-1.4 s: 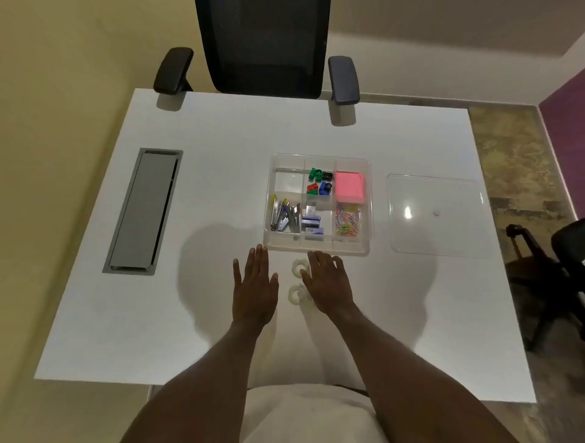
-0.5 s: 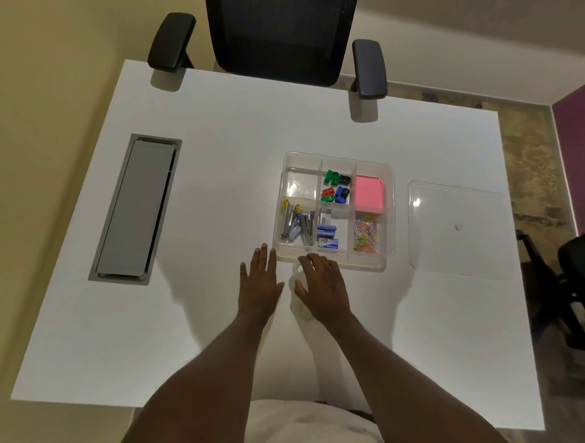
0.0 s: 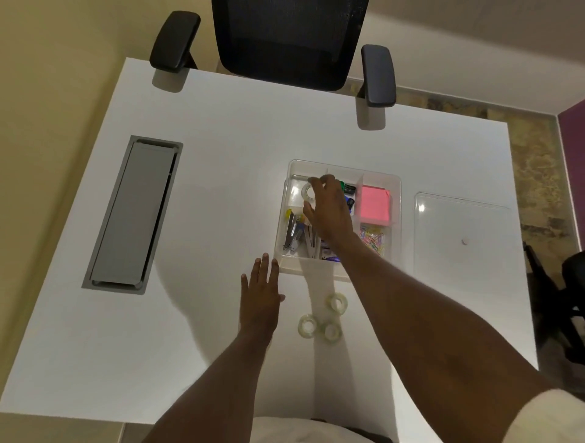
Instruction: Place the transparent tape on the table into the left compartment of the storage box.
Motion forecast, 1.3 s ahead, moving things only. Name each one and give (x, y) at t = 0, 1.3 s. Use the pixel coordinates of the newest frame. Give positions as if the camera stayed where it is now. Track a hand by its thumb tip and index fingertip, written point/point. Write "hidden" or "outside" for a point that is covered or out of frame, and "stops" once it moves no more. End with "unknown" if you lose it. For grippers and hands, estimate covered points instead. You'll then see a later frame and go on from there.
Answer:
right hand: (308, 205)/(312, 184) (316, 251)/(320, 245)

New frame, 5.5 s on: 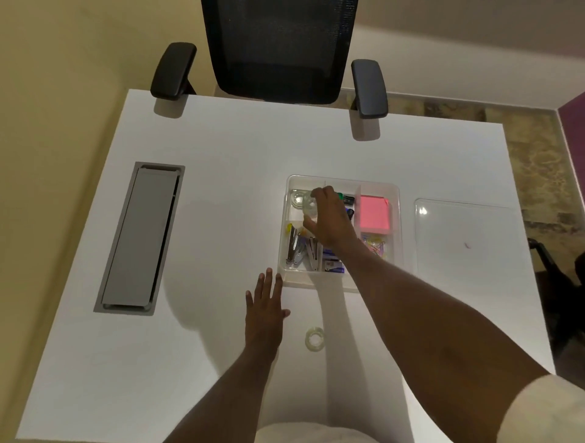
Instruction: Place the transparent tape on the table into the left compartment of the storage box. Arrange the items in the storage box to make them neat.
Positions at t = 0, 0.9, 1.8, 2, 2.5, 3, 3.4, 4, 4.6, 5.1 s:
transparent tape roll: (311, 206) (298, 212) (299, 215) (299, 215) (299, 215) (299, 215) (299, 215) (299, 215) hidden hidden
transparent tape roll: (315, 339) (315, 339) (315, 339) (314, 340) (317, 260) (309, 211) (308, 210) (315, 210) (308, 209) (308, 206)
left hand: (287, 310)/(276, 275) (288, 309)/(276, 274) (288, 310)/(276, 276) (289, 310)/(276, 275) (289, 312)/(277, 276) (288, 308)/(277, 275) (275, 303)/(272, 285) (297, 225)/(293, 205) (293, 210)/(292, 194) (298, 209)/(296, 193)
right hand: (306, 220)/(313, 201) (302, 218)/(302, 201) (314, 361)/(317, 323) (316, 355)/(311, 331) (315, 271)/(315, 248) (306, 215)/(312, 199) (312, 214)/(316, 201) (328, 218)/(326, 205) (322, 217)/(323, 209) (320, 216)/(318, 204)

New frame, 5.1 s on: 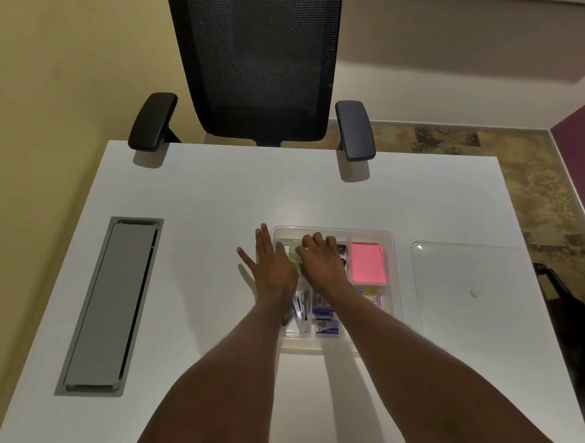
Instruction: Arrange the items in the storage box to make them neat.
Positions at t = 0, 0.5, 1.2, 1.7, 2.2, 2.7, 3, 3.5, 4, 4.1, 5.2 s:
transparent tape roll: (295, 257) (295, 256) (295, 268) (296, 267) stops
left hand: (284, 262)/(282, 244) (291, 256)/(289, 251) (286, 270)/(281, 263) (285, 272)/(283, 272) (291, 268)/(287, 268) (292, 268)/(285, 271) (294, 263)/(288, 250) (291, 269)/(288, 248) (294, 264)/(290, 249) (295, 273)/(291, 256) (338, 398)/(337, 367)
right hand: (308, 268)/(306, 256) (301, 266)/(303, 248) (314, 274)/(311, 264) (303, 278)/(311, 278) (300, 279)/(301, 274) (303, 287)/(307, 276) (304, 293)/(308, 277) (303, 296)/(305, 277) (304, 297)/(306, 277) (310, 300)/(312, 282) (393, 405)/(402, 380)

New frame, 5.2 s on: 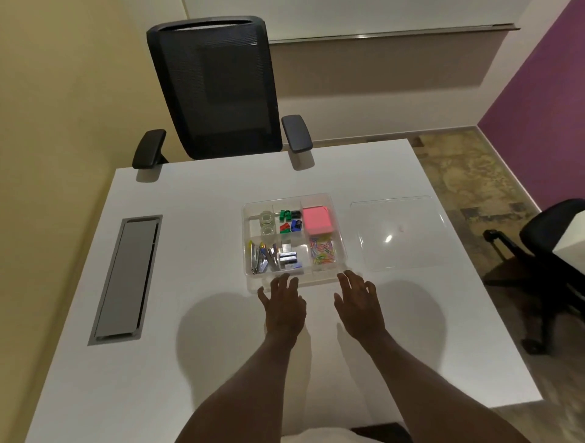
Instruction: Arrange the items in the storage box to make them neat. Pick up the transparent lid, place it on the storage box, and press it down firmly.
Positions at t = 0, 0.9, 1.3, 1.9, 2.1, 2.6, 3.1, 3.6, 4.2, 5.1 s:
transparent plastic lid: (400, 230) (400, 230) (400, 230) (402, 231) (403, 223) (370, 188) (319, 172) (295, 194) (290, 226) (290, 235)
left hand: (298, 300)/(296, 280) (378, 253)/(374, 233) (374, 238)/(358, 224) (369, 231)/(354, 225) (361, 220)/(352, 210) (314, 195)/(318, 190) (255, 173)/(252, 174) (232, 195)/(230, 196) (243, 235)/(238, 235) (245, 242)/(243, 241)
right hand: (338, 298)/(343, 281) (428, 242)/(429, 233) (433, 227)/(440, 213) (437, 220)/(444, 211) (448, 214)/(451, 204) (425, 182)/(420, 186) (383, 170)/(379, 167) (360, 175)/(360, 181) (338, 215)/(343, 214) (338, 223)/(338, 223)

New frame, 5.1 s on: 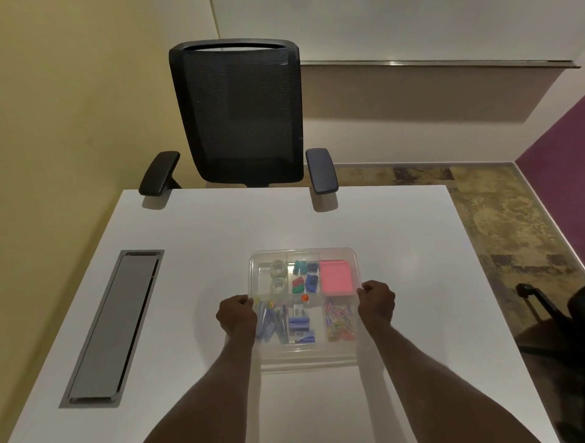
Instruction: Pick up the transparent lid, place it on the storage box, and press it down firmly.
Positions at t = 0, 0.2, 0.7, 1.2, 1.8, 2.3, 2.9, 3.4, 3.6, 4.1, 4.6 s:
left hand: (251, 301)/(249, 299) (251, 299)/(248, 297) (251, 295)/(248, 293) (258, 284)/(248, 274) (333, 269)/(330, 247) (323, 266)/(318, 245) (272, 268)/(256, 249) (272, 305)/(260, 283) stops
right hand: (362, 292)/(362, 292) (362, 291)/(362, 292) (360, 288)/(360, 289) (353, 279)/(365, 268) (338, 267)/(346, 245) (335, 274)/(344, 252) (337, 277)/(344, 255) (337, 279)/(344, 256) (337, 278)/(344, 255) (339, 301)/(347, 284) (341, 310)/(350, 289)

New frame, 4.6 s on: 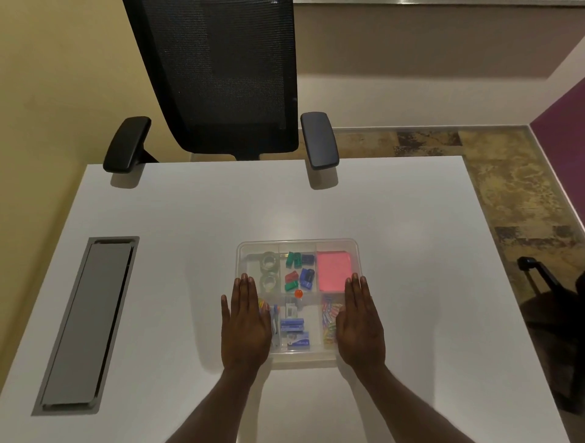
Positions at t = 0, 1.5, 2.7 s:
transparent plastic lid: (299, 294) (299, 291) (299, 259)
clear compartment storage box with stationery: (299, 301) (301, 296) (299, 264)
left hand: (266, 307)/(249, 281) (291, 350)/(289, 311) (290, 311)/(284, 281)
right hand: (341, 307)/(352, 283) (306, 371)/(305, 331) (303, 320)/(308, 292)

